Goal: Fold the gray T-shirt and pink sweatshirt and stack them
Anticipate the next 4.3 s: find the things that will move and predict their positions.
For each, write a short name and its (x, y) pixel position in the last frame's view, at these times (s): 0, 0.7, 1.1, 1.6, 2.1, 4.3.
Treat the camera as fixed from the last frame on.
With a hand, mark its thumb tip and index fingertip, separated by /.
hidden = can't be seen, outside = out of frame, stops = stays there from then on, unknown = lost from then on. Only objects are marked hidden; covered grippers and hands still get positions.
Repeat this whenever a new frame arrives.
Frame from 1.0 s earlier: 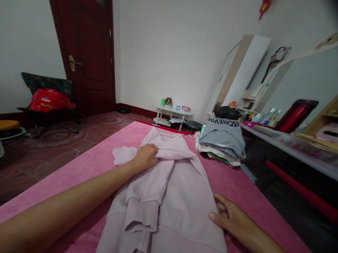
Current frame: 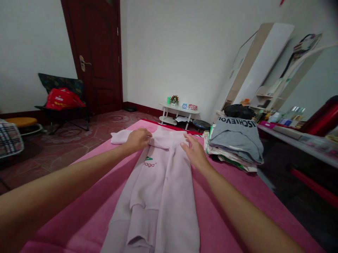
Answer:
right hand: (181, 143)/(182, 134) (165, 153)/(168, 146) (167, 152)/(169, 146) (192, 145)/(185, 144) (178, 148)/(178, 145) (175, 143)/(178, 139)

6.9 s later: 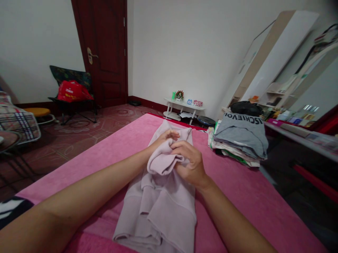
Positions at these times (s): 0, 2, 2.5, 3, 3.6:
pink sweatshirt: (165, 179) (185, 130) (176, 150) (178, 147) (175, 149)
right hand: (171, 160)/(169, 160) (197, 139)/(195, 135) (187, 140)/(190, 139) unknown

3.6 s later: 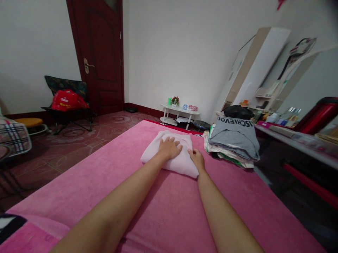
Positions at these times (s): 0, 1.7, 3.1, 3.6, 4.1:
pink sweatshirt: (172, 155) (187, 143) (170, 175) (204, 176) (243, 183)
left hand: (183, 146)/(180, 143) (181, 132)/(186, 131) (160, 153)/(155, 154) (191, 156)/(186, 152) unknown
right hand: (189, 150)/(190, 151) (193, 139)/(191, 136) (190, 154)/(195, 156) (234, 164)/(241, 152) (256, 178)/(267, 166)

